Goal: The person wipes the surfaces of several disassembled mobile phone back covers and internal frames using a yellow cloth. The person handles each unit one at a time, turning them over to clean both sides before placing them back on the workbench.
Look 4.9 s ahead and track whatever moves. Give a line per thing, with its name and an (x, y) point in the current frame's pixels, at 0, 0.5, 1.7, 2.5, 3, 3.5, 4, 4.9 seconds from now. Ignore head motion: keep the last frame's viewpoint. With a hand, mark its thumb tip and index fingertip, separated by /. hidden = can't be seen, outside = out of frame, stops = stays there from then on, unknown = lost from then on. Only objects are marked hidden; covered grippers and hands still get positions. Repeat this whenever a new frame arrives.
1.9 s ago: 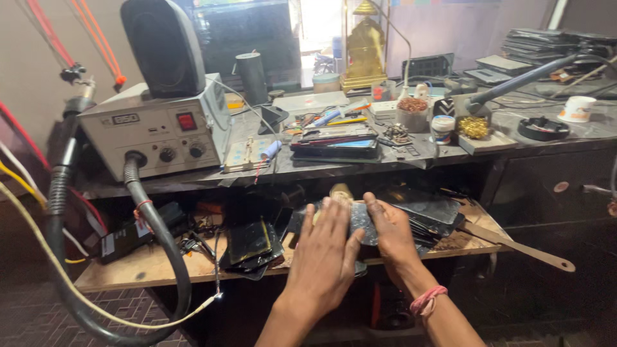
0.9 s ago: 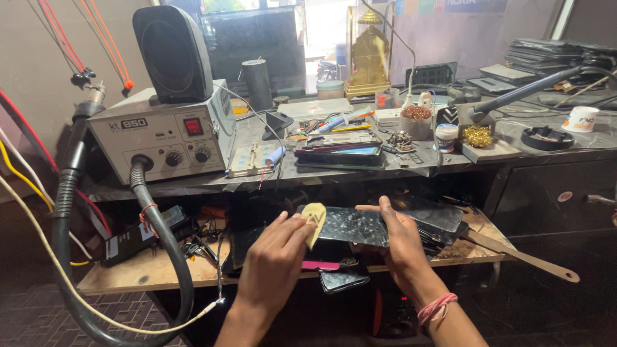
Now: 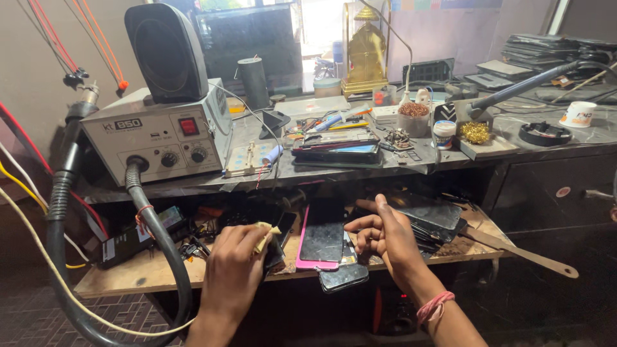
yellow cloth: (263, 236) (300, 252) (301, 274) (326, 277) (323, 217) (348, 221) (336, 194) (324, 207)
cracked black phone screen: (253, 236) (237, 244) stops
black phone screen with copper-coloured back: (323, 231) (323, 231) (326, 237) (342, 235) (350, 237) (356, 244) (353, 236) (349, 243)
left hand: (267, 243)/(266, 228) (320, 275)/(316, 233) (315, 275)/(318, 257) (355, 273)/(346, 248) (324, 209)/(318, 201) (342, 221)/(344, 222) (354, 228)/(329, 194) (319, 214)/(321, 202)
right hand: (383, 196)/(361, 205) (370, 204)/(353, 210) (365, 209)/(351, 214) (349, 224)/(354, 208) (355, 222)/(348, 217) (363, 207)/(344, 217) (371, 202)/(352, 209) (353, 221)/(347, 217)

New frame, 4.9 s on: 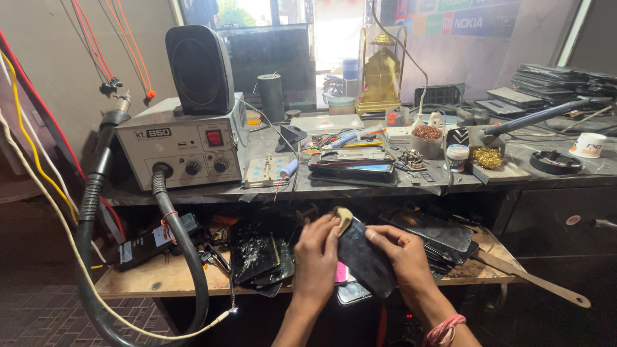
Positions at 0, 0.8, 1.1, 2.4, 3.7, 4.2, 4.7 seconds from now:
yellow cloth: (342, 220) (323, 232) (325, 232) (321, 230) (383, 217) (387, 221) (391, 227)
black phone screen with copper-coloured back: (364, 256) (367, 235) (368, 235) (361, 235) (358, 242) (356, 244) (360, 241)
left hand: (337, 226)/(339, 215) (331, 226)/(335, 227) (332, 221)/(339, 236) (327, 229)/(320, 212) (399, 263)/(393, 225) (396, 278)/(400, 234) (383, 273)/(397, 246)
right hand: (370, 235)/(363, 231) (392, 221)/(384, 220) (398, 217)/(386, 216) (405, 217)/(381, 222) (419, 214)/(400, 214) (423, 212)/(382, 213) (428, 214)/(386, 216)

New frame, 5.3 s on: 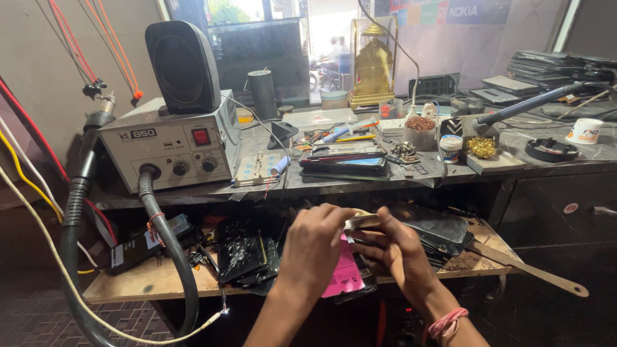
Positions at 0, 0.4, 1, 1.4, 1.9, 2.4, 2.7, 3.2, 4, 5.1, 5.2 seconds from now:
yellow cloth: (358, 216) (344, 198) (338, 211) (332, 207) (362, 213) (317, 221) (298, 216) (318, 228) (254, 264) (259, 264) (267, 261)
black phone screen with copper-coloured back: (352, 224) (344, 215) (339, 218) (341, 217) (334, 222) (343, 215) (343, 214) (344, 228) (291, 243) (250, 238) (250, 238)
left hand: (339, 226)/(350, 213) (322, 210)/(331, 198) (342, 229)/(337, 208) (322, 230)/(329, 207) (355, 234)/(364, 213) (308, 247)/(318, 225) (288, 234)/(289, 210) (327, 254)/(325, 230) (273, 254)/(270, 249) (259, 255)/(252, 242) (265, 252)/(262, 243)
right hand: (386, 210)/(359, 219) (375, 219)/(359, 222) (379, 220)/(362, 221) (381, 218)/(364, 220) (376, 219)/(358, 220) (384, 215)/(365, 220) (386, 216)/(367, 219) (386, 218)/(372, 215) stops

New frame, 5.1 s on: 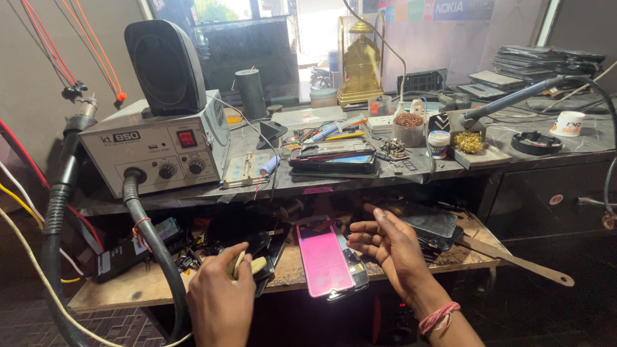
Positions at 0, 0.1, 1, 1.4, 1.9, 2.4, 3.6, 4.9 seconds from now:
yellow cloth: (249, 265) (257, 262) (285, 253) (283, 261) (273, 259) (336, 221) (354, 216) (353, 219)
black phone screen with pink back: (324, 256) (324, 256) (319, 233) (321, 225) (323, 230) (336, 227) (334, 228) (332, 223)
left hand: (249, 256)/(242, 243) (255, 252)/(252, 244) (296, 270)/(315, 231) (295, 247)/(300, 227) (284, 244)/(293, 240) (327, 231)/(329, 216) (370, 245)/(369, 207) (362, 251)/(366, 210)
right hand: (380, 210)/(367, 209) (379, 211)/(365, 209) (369, 217)/(353, 217) (358, 222)/(349, 221) (357, 222)/(344, 231) (375, 212)/(351, 219) (381, 205)/(355, 210) (379, 206)/(357, 212)

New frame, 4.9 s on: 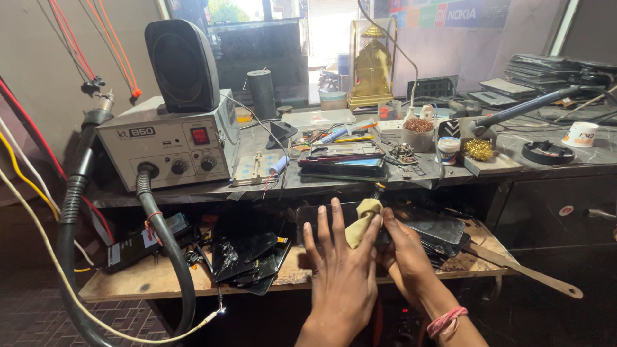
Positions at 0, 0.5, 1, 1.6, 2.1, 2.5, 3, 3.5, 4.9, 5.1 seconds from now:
yellow cloth: (362, 222) (351, 237) (361, 233) (357, 220) (320, 222) (312, 230) (305, 218) (350, 243) (317, 236) (305, 226)
black phone screen with pink back: (340, 226) (341, 221) (336, 227) (334, 236) (340, 229) (347, 230) (345, 234) (345, 237) (350, 233) (344, 235)
left hand: (370, 255)/(376, 214) (365, 264)/(358, 230) (374, 260)/(372, 228) (358, 249)/(365, 209) (326, 235)/(323, 211) (315, 231)/(315, 210) (309, 209)/(319, 225) (351, 253)/(312, 209) (313, 238)/(327, 230) (302, 218)/(323, 233)
right hand: (389, 210)/(365, 215) (390, 214)/(371, 220) (385, 212)/(363, 230) (370, 231)/(355, 227) (379, 227)/(361, 232) (383, 240)/(369, 229) (383, 232)/(370, 226) (382, 231)/(366, 225) (386, 217)/(372, 218) (382, 218)/(371, 218)

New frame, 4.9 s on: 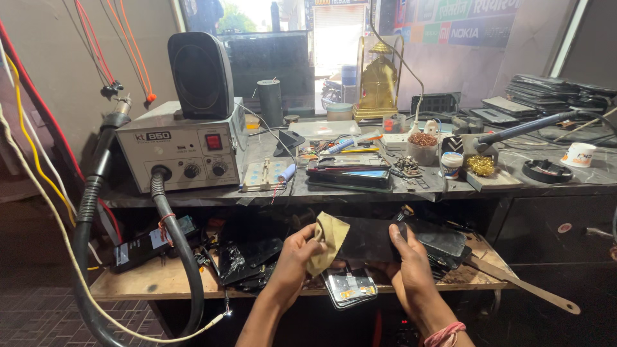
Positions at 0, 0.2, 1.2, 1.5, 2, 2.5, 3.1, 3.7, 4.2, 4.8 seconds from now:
yellow cloth: (327, 241) (316, 231) (330, 239) (333, 237) (371, 232) (380, 236) (325, 233) (370, 233) (337, 225) (339, 231)
black phone screen with pink back: (360, 240) (353, 242) (356, 244) (356, 242) (355, 239) (354, 240) (355, 241) (359, 244) (358, 220) (359, 227)
left hand: (323, 243)/(336, 236) (313, 223)/(333, 239) (340, 239)/(321, 223) (342, 243)/(330, 230) (377, 243)/(376, 234) (377, 259)/(388, 237) (325, 251)/(325, 220) (362, 253)/(371, 236) (345, 225)/(347, 209) (349, 227)/(350, 214)
right hand: (395, 226)/(381, 226) (391, 227)/(380, 226) (386, 230)/(379, 221) (388, 230)/(382, 220) (402, 226)/(380, 225) (400, 222)/(381, 214) (395, 224)/(381, 212) (400, 220)/(372, 224) (389, 235)/(384, 224) (373, 236)/(382, 228)

